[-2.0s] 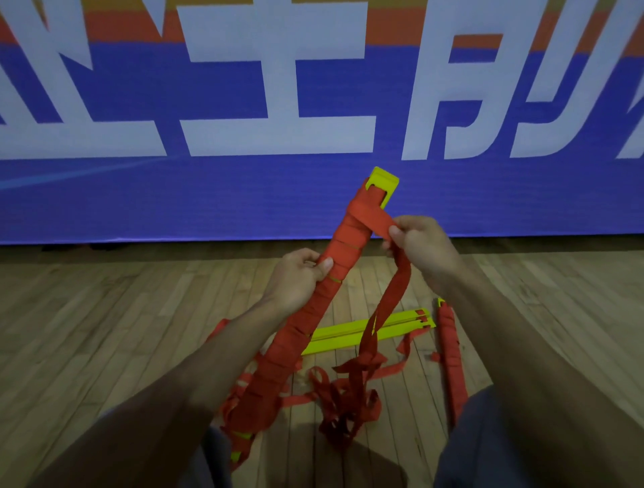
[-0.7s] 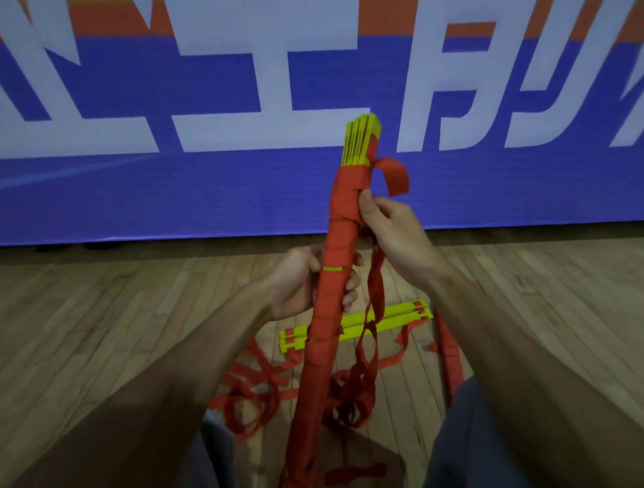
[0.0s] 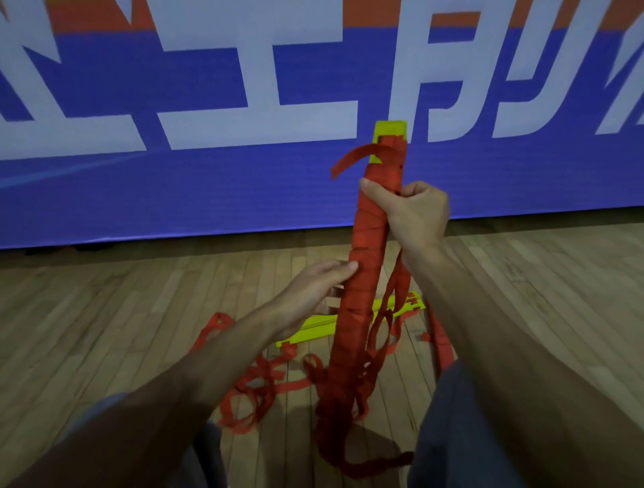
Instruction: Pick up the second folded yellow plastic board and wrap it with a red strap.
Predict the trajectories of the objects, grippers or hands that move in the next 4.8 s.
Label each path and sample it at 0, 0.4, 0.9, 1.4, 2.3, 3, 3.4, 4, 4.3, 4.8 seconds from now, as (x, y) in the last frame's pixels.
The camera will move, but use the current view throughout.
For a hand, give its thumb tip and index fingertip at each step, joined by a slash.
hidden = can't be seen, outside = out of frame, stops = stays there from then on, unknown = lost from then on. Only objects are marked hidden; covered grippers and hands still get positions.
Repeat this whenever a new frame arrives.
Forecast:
yellow plastic board bundle wrapped in red strap: (360, 287) (341, 302) (346, 306) (355, 293) (357, 283) (357, 277) (344, 265) (357, 276) (350, 276) (331, 271)
left hand: (360, 266)/(365, 273) (367, 305)/(342, 270) (353, 289)/(367, 277) (369, 276)/(360, 274) (357, 288)/(368, 263) (386, 299)/(348, 267) (365, 289)/(333, 254) (367, 281)/(378, 271) (384, 293)/(351, 260) (352, 271)/(328, 247)
right hand: (361, 176)/(394, 202) (364, 173)/(392, 207) (367, 181)/(392, 169) (359, 183)/(378, 192) (364, 170)/(362, 187) (358, 179)/(368, 208) (355, 166)/(370, 196) (350, 176)/(363, 195) (345, 185)/(357, 208) (347, 186)/(361, 205)

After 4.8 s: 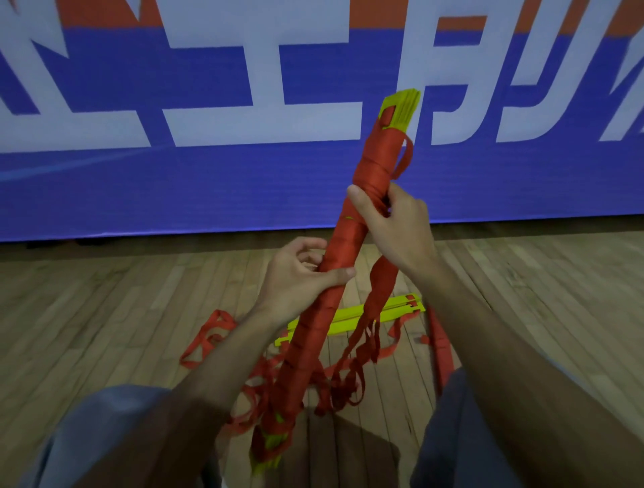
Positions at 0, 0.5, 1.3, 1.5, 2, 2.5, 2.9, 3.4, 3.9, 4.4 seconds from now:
yellow plastic board bundle wrapped in red strap: (333, 270) (343, 258) (353, 266) (350, 262) (352, 268) (353, 260) (350, 241) (355, 261) (352, 261) (329, 260)
left hand: (353, 271)/(330, 246) (334, 256)/(355, 248) (373, 301)/(342, 255) (363, 292)/(336, 247) (343, 270)/(361, 246) (382, 296)/(353, 255) (361, 293)/(337, 248) (352, 281)/(374, 256) (383, 286)/(341, 230) (349, 287)/(331, 225)
right hand: (351, 185)/(364, 205) (347, 187)/(357, 208) (351, 182)/(373, 215) (368, 175)/(378, 208) (368, 175)/(375, 207) (355, 186)/(372, 213) (351, 174)/(376, 197) (348, 188)/(358, 182) (340, 199)/(359, 214) (345, 200)/(334, 231)

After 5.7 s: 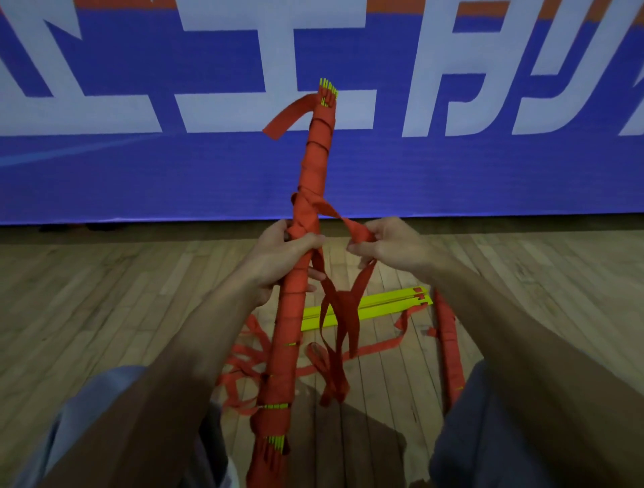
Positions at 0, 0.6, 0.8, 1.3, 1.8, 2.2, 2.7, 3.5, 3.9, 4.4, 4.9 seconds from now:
yellow plastic board bundle wrapped in red strap: (297, 270) (280, 254) (287, 261) (306, 266) (321, 266) (317, 275) (338, 275) (383, 234) (375, 220) (383, 244) (375, 237)
left hand: (327, 240)/(315, 235) (306, 226)/(285, 221) (315, 231)/(298, 227) (333, 228)/(323, 226) (354, 253)/(338, 241) (350, 257)/(331, 243) (353, 246)/(352, 242) (383, 300)/(362, 261) (371, 290)/(377, 257) (392, 270)/(389, 255) (387, 281)/(370, 257)
right hand: (347, 247)/(351, 252) (417, 203)/(425, 181) (391, 296)/(388, 276) (336, 235)/(317, 233) (343, 203)/(322, 247) (350, 213)/(360, 240) (356, 215)/(363, 231) (382, 184)/(392, 202) (389, 165)/(401, 151) (376, 173)/(391, 203) (373, 175)/(397, 207)

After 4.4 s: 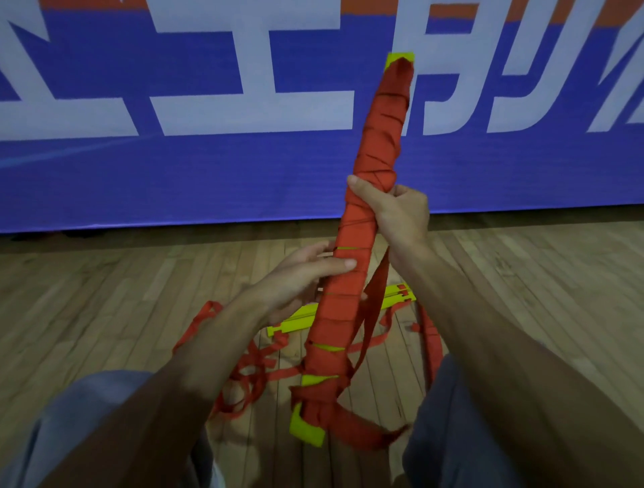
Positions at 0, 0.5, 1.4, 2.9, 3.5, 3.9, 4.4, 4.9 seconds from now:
yellow plastic board bundle wrapped in red strap: (355, 244) (347, 236) (365, 228) (361, 202) (334, 188) (358, 192) (378, 181) (366, 171)
left hand: (363, 268)/(361, 253) (360, 280)/(343, 256) (350, 249)/(360, 245) (365, 289)/(332, 242) (323, 271)/(311, 225) (325, 276)/(341, 240) (355, 276)/(313, 225) (336, 281)/(322, 233)
right hand: (345, 174)/(363, 203) (343, 176)/(369, 206) (349, 168)/(365, 179) (335, 178)/(354, 200) (335, 189)/(351, 165) (349, 185)/(362, 181) (338, 178)/(360, 186) (344, 178)/(374, 188)

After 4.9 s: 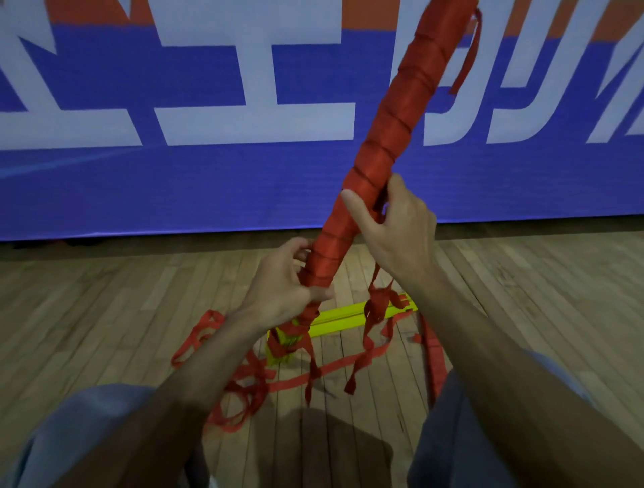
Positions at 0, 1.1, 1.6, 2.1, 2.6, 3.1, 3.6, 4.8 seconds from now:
yellow plastic board bundle wrapped in red strap: (366, 183) (384, 187) (341, 196) (363, 214) (347, 232) (333, 207) (318, 231) (264, 232)
left hand: (336, 293)/(322, 244) (365, 294)/(340, 230) (344, 276)/(350, 240) (350, 273)/(349, 235) (367, 290)/(352, 271) (354, 287)/(356, 259) (296, 218)/(306, 220) (279, 203)/(260, 211)
right hand: (345, 190)/(374, 200) (352, 175)/(360, 201) (343, 183)/(340, 187) (342, 200)/(362, 200) (332, 202)/(365, 213) (327, 200)/(333, 193) (299, 251)/(323, 245) (286, 283)/(314, 282)

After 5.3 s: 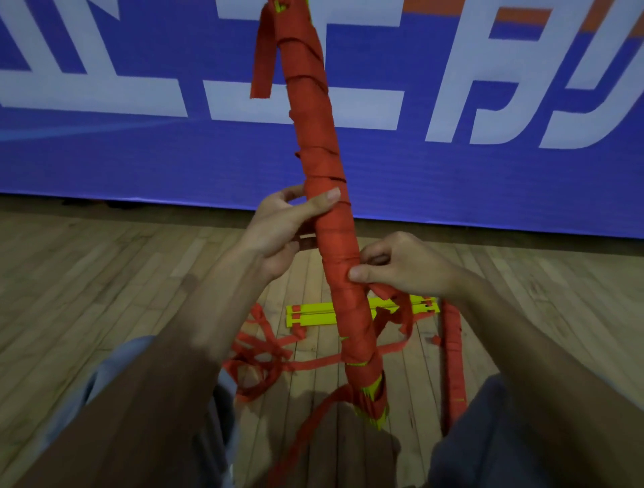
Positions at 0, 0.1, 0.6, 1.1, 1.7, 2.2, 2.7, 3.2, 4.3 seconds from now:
yellow plastic board bundle wrapped in red strap: (331, 211) (336, 211) (327, 202) (313, 244) (290, 230) (285, 233) (297, 243) (314, 253) (312, 241)
left hand: (338, 197)/(327, 190) (333, 189)/(332, 189) (347, 211)/(329, 180) (317, 192)/(299, 195) (301, 198)/(269, 188) (294, 201)/(260, 194) (311, 213)/(281, 199) (329, 217)/(299, 203) (325, 213)/(291, 202)
right hand: (346, 272)/(349, 279) (347, 265)/(340, 267) (323, 264)/(331, 254) (372, 280)/(375, 275) (396, 237)/(379, 234) (379, 252)/(376, 251) (418, 260)/(429, 255) (304, 297)/(322, 252) (314, 297)/(332, 271)

